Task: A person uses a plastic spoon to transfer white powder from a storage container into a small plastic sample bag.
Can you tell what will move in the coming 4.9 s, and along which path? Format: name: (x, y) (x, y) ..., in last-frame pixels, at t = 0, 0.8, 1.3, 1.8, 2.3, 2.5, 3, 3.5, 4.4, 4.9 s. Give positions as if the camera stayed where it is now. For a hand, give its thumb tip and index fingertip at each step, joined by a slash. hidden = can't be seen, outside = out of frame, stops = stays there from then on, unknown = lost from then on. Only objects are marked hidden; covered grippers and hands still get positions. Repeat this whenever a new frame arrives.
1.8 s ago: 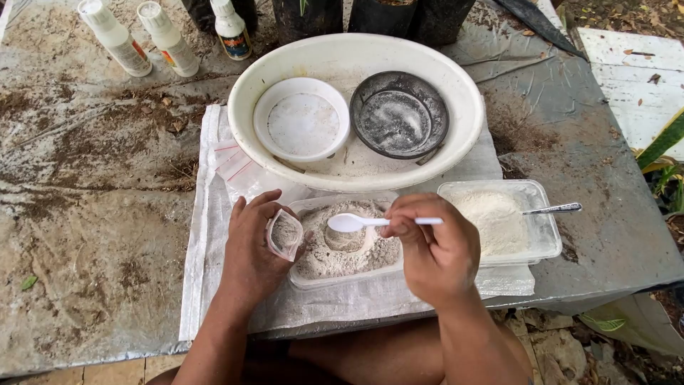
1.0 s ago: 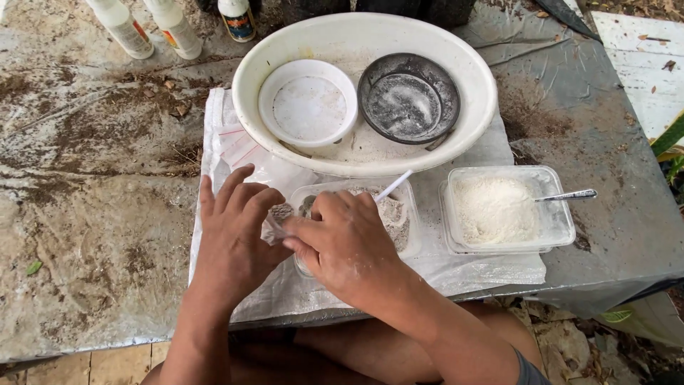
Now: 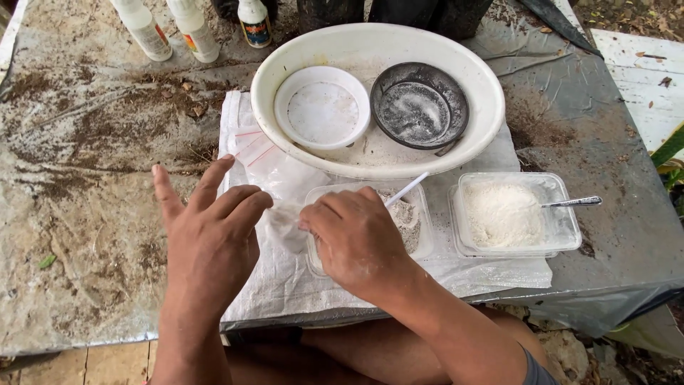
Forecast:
white plastic spoon: (392, 200) (400, 196) (390, 204) (406, 204) (409, 201) (411, 203) (411, 201) (386, 203) (394, 219) (394, 222)
small clear zip bag: (283, 225) (301, 216) (306, 218) stops
left hand: (249, 214)/(272, 203) (319, 244)/(300, 191) (328, 229)/(304, 194) (326, 219)/(306, 188) (326, 216)/(308, 191) (327, 218)/(306, 195) (325, 234)/(307, 194) (330, 231)/(309, 198) (333, 221)/(309, 199) (334, 219)/(310, 201)
right hand: (307, 221)/(306, 224) (319, 231)/(330, 225) (400, 193)/(407, 166) (417, 210)/(408, 208) (419, 198)/(414, 202) (424, 195)/(416, 200) (424, 183)/(415, 194) (416, 201)/(404, 201) (404, 213)/(398, 217) (404, 223)/(396, 224)

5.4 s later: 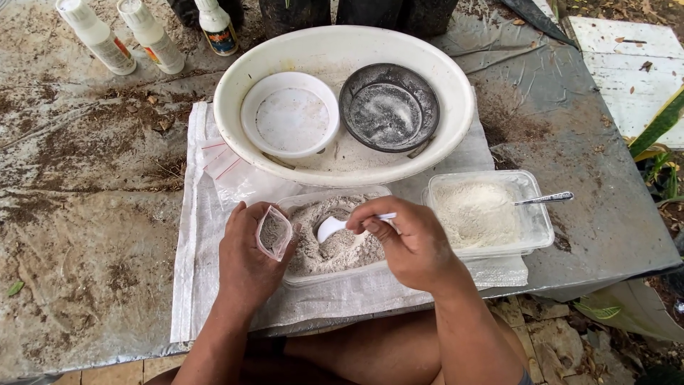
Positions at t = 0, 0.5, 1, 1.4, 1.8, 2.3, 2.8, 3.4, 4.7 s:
white plastic spoon: (351, 224) (356, 229) (361, 216) (354, 213) (355, 213) (356, 215) (359, 232) (378, 207) (376, 211)
right hand: (368, 220)/(353, 220) (373, 214)/(356, 208) (382, 206)/(371, 205) (367, 206)/(358, 208) (360, 212)/(354, 207) (356, 222)/(350, 219) (348, 233)/(340, 226) (399, 188)/(389, 188) (399, 196)/(393, 190)

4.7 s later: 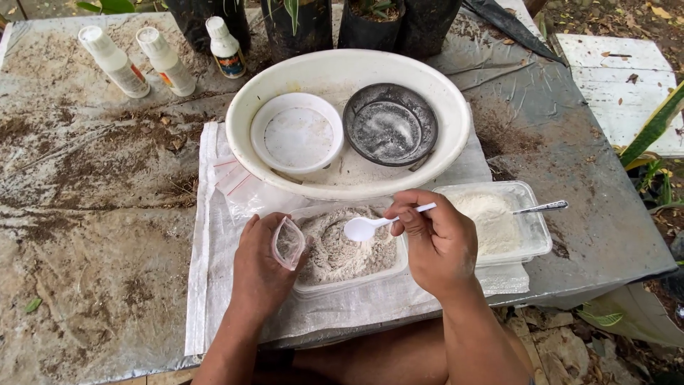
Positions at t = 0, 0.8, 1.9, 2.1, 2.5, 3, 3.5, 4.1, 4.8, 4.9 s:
white plastic spoon: (384, 221) (384, 214) (389, 202) (388, 205) (374, 211) (384, 203) (319, 238) (377, 208) (362, 216) (339, 227)
left hand: (310, 242)/(289, 222) (307, 248)/(289, 225) (306, 255)/(291, 232) (304, 249)/(289, 229) (306, 250)/(289, 227) (301, 249)/(289, 225) (311, 254)/(288, 222) stops
right hand: (405, 207)/(398, 202) (397, 203)/(392, 192) (405, 198)/(401, 192) (407, 199)/(403, 194) (386, 204)/(381, 202) (401, 191)/(401, 185) (335, 253)/(332, 249) (389, 203)/(386, 197) (400, 209)/(394, 202) (371, 231)/(366, 221)

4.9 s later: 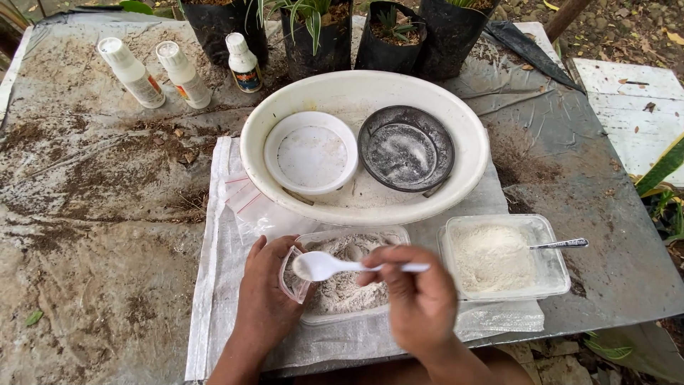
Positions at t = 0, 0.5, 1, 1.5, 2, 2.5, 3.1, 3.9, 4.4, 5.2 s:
white plastic spoon: (354, 266) (377, 252) (382, 252) (344, 270) (375, 254) (370, 254) (374, 250) (381, 264) (381, 262) (388, 253)
right hand: (387, 272)/(382, 261) (392, 242)/(387, 238) (397, 240)/(391, 238) (364, 280)/(364, 271) (395, 258)/(387, 252) (386, 252)/(376, 250) (398, 252)/(382, 245) (384, 265)/(380, 255) (392, 261)/(380, 247) (399, 242)/(395, 233)

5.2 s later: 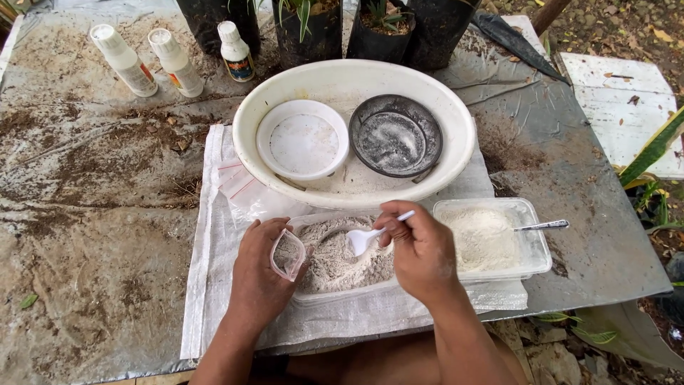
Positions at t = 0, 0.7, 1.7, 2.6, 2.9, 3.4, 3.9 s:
white plastic spoon: (377, 232) (324, 257) (385, 228) (360, 246) (351, 251) (376, 233) (374, 234)
right hand: (387, 221)/(384, 213) (345, 267)/(337, 262) (407, 214)/(402, 207) (375, 246)/(370, 236) (360, 249)/(354, 239) (393, 234)/(381, 225) (385, 227)/(379, 221)

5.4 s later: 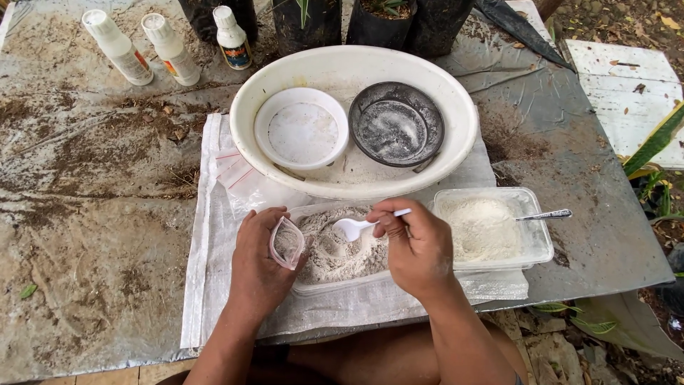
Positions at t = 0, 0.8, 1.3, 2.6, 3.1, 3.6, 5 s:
white plastic spoon: (369, 224) (365, 238) (364, 225) (362, 225) (364, 223) (371, 232) (382, 219)
right hand: (383, 211)/(375, 211) (392, 246)/(384, 239) (380, 212)/(372, 213) (374, 221)/(364, 221) (376, 216)/(364, 216) (372, 225)/(365, 220) (403, 199)/(394, 198)

